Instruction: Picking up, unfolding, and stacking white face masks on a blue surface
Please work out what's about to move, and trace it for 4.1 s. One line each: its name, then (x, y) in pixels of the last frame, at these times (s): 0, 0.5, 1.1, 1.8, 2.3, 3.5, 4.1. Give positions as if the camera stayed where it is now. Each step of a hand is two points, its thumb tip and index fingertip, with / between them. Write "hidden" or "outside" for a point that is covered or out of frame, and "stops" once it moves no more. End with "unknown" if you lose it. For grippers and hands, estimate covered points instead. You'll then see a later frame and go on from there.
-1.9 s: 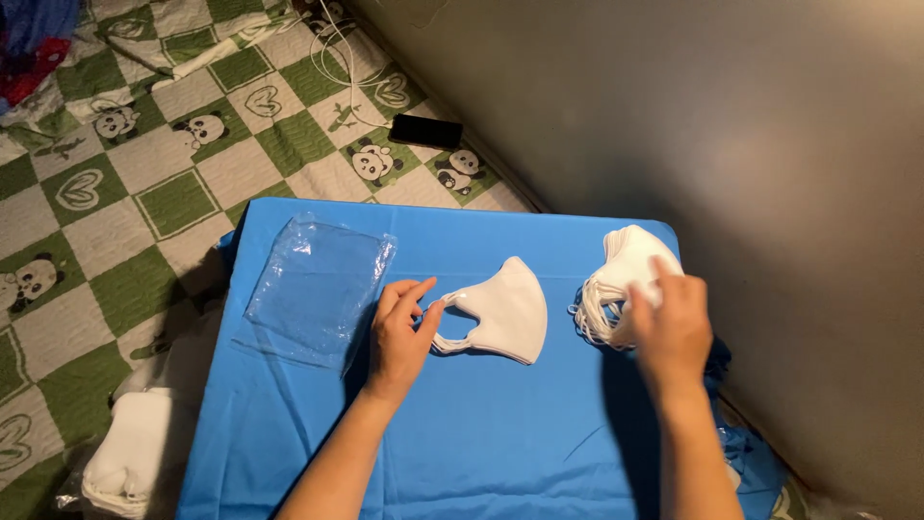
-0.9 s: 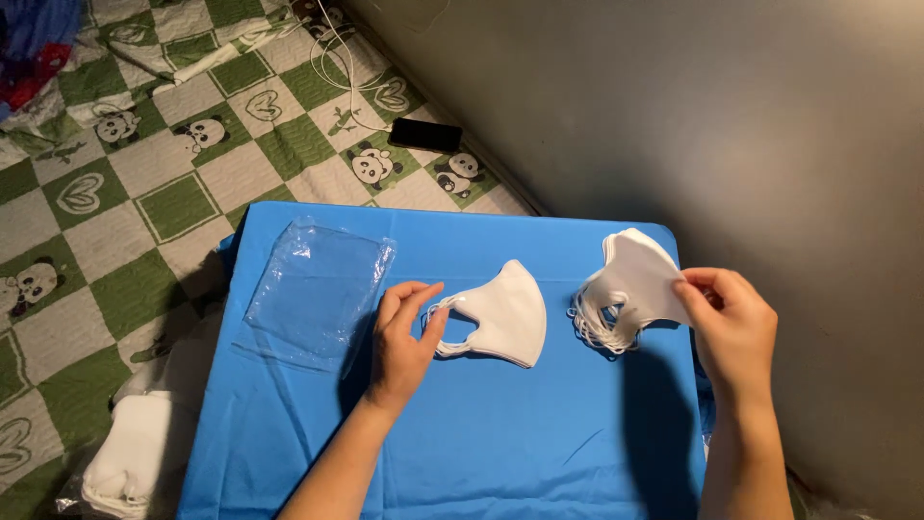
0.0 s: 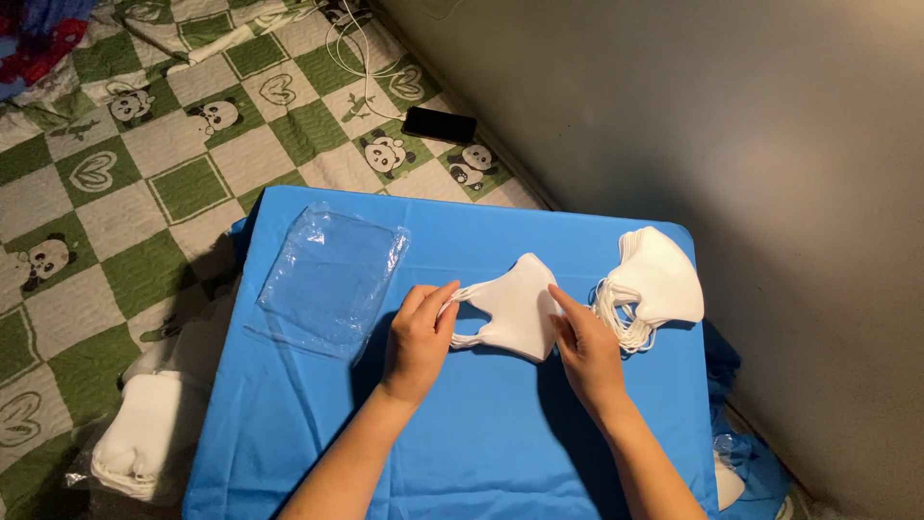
white face mask: (661, 277) (661, 277) (655, 271) (657, 273) (647, 283) (518, 307) (515, 307)
right hand: (554, 319)/(550, 288) (549, 319)/(542, 302) (671, 286)/(705, 267) (695, 277)/(706, 264) (689, 295)/(689, 293) (561, 320)/(559, 285) (557, 323)/(543, 301)

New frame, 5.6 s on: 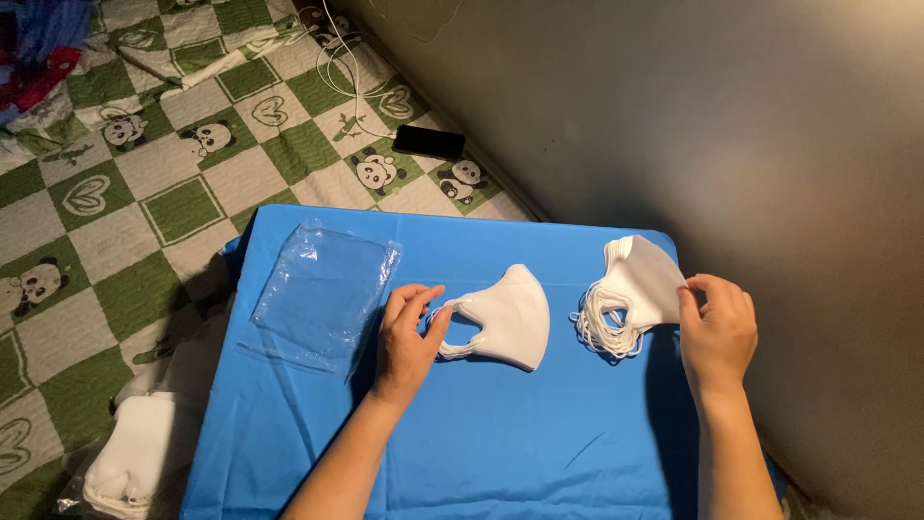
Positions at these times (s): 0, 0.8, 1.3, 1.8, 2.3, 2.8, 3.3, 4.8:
white face mask: (647, 283) (517, 321) (507, 318) (504, 316) (510, 317) (510, 317) (510, 317) hidden
white face mask: hidden (646, 283) (646, 283) (646, 283) (646, 283) (641, 281) (613, 294) (507, 315)
left hand: (447, 309)/(441, 289) (447, 316)/(447, 288) (445, 317)/(448, 296) (452, 322)/(450, 298) (456, 318)/(445, 289) (455, 315)/(443, 288) (467, 329)/(459, 291) (456, 317)/(447, 289)
right hand: (685, 291)/(690, 287) (553, 338)/(562, 299) (545, 336)/(544, 303) (541, 331)/(531, 312) (604, 318)/(605, 288) (643, 304)/(683, 280) (656, 313)/(659, 313) (548, 333)/(538, 309)

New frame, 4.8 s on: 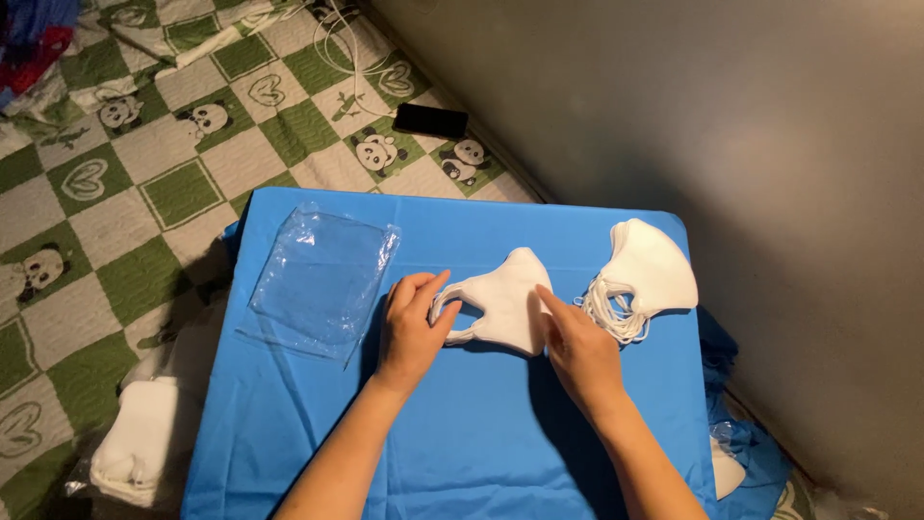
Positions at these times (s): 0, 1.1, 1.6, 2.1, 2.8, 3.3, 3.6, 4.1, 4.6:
white face mask: (653, 269) (647, 265) (650, 263) (657, 264) (603, 313) (520, 297) (510, 302) stops
left hand: (456, 303)/(447, 274) (447, 297)/(442, 274) (447, 296)/(443, 275) (446, 297)/(442, 274) (480, 339)/(464, 274) (445, 299)/(444, 277) (443, 305)/(444, 285) (452, 304)/(446, 277) (450, 299)/(442, 274)
right hand: (550, 319)/(540, 294) (663, 282)/(691, 258) (662, 282)/(695, 260) (690, 270)/(704, 253) (653, 324)/(656, 319) (558, 310)/(568, 274) (548, 317)/(540, 284) (559, 312)/(555, 289) (655, 281)/(695, 262)

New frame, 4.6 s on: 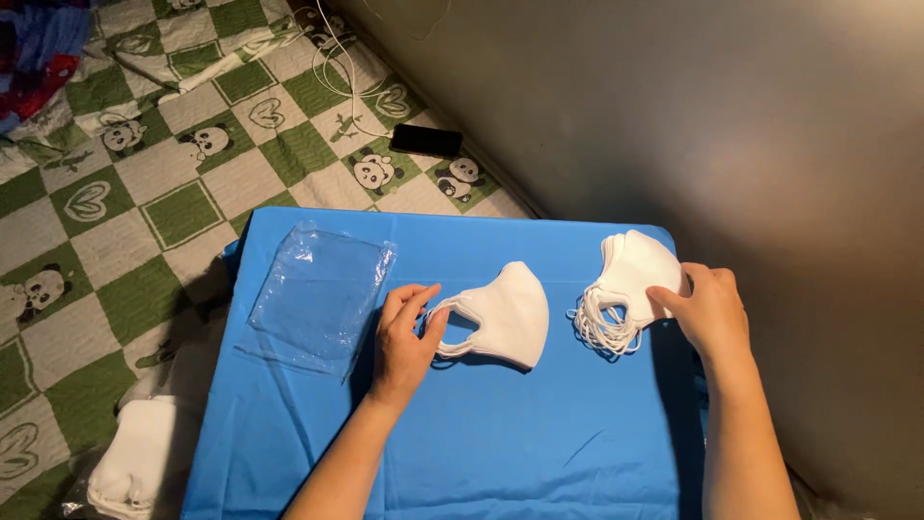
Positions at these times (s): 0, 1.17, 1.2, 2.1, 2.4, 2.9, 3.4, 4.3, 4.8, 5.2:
white face mask: (641, 274) (510, 310) (509, 310) (507, 313) (509, 313) (509, 313) (509, 313) hidden hidden hidden
white face mask: hidden (639, 278) (639, 278) (639, 278) (639, 278) (637, 277) (640, 277) (515, 306) (505, 313) (504, 314)
right hand: (646, 291)/(685, 272) (549, 326)/(554, 288) (547, 327)/(552, 289) (545, 330)/(539, 302) (632, 295)/(651, 268) (639, 300)/(678, 266) (672, 281)/(679, 264) (559, 321)/(568, 283) (537, 325)/(528, 300) (540, 326)/(527, 309)

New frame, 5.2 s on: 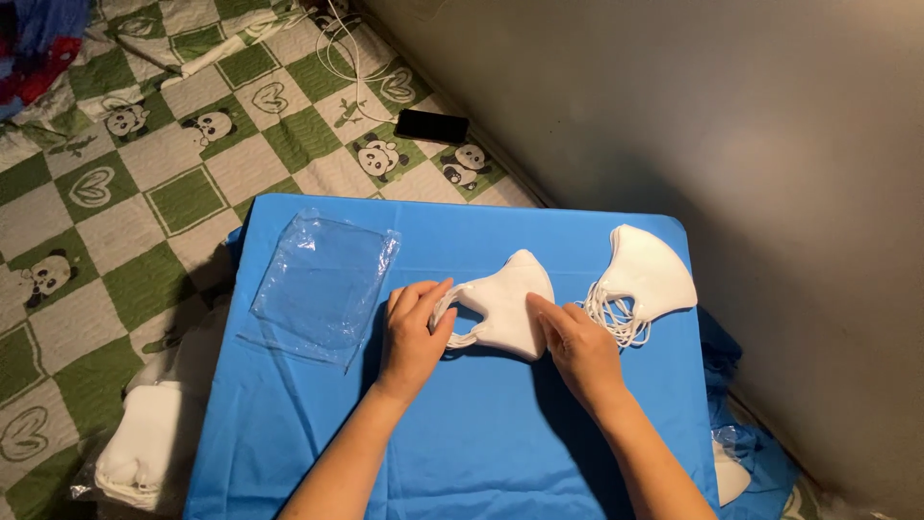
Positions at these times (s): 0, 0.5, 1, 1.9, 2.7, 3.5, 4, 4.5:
white face mask: (651, 272) (645, 270) (644, 270) (650, 271) (521, 301) (510, 305) stops
left hand: (451, 311)/(451, 281) (454, 302)/(440, 272) (454, 303)/(439, 273) (455, 306)/(432, 268) (447, 305)/(441, 275) (451, 309)/(451, 280) (456, 305)/(442, 273) (453, 304)/(443, 275)
right hand: (546, 318)/(533, 300) (656, 285)/(695, 256) (665, 282)/(689, 261) (683, 278)/(692, 276) (559, 322)/(573, 280) (545, 323)/(534, 301) (651, 288)/(691, 248) (649, 290)/(693, 253)

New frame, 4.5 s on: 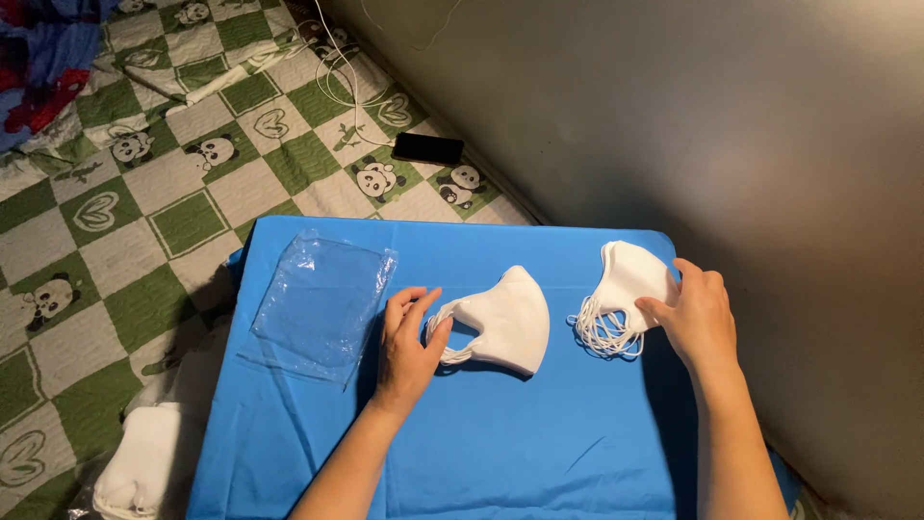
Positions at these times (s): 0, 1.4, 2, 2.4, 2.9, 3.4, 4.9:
white face mask: (637, 283) (638, 289) (516, 311) (508, 317) (505, 318) (511, 319) hidden
white face mask: hidden hidden (640, 287) (640, 287) (640, 287) (633, 285) (507, 316)
right hand: (640, 302)/(681, 266) (682, 288)/(678, 283) (557, 320)/(562, 284) (546, 327)/(543, 293) (544, 329)/(530, 314) (642, 305)/(675, 256) (547, 327)/(551, 293)

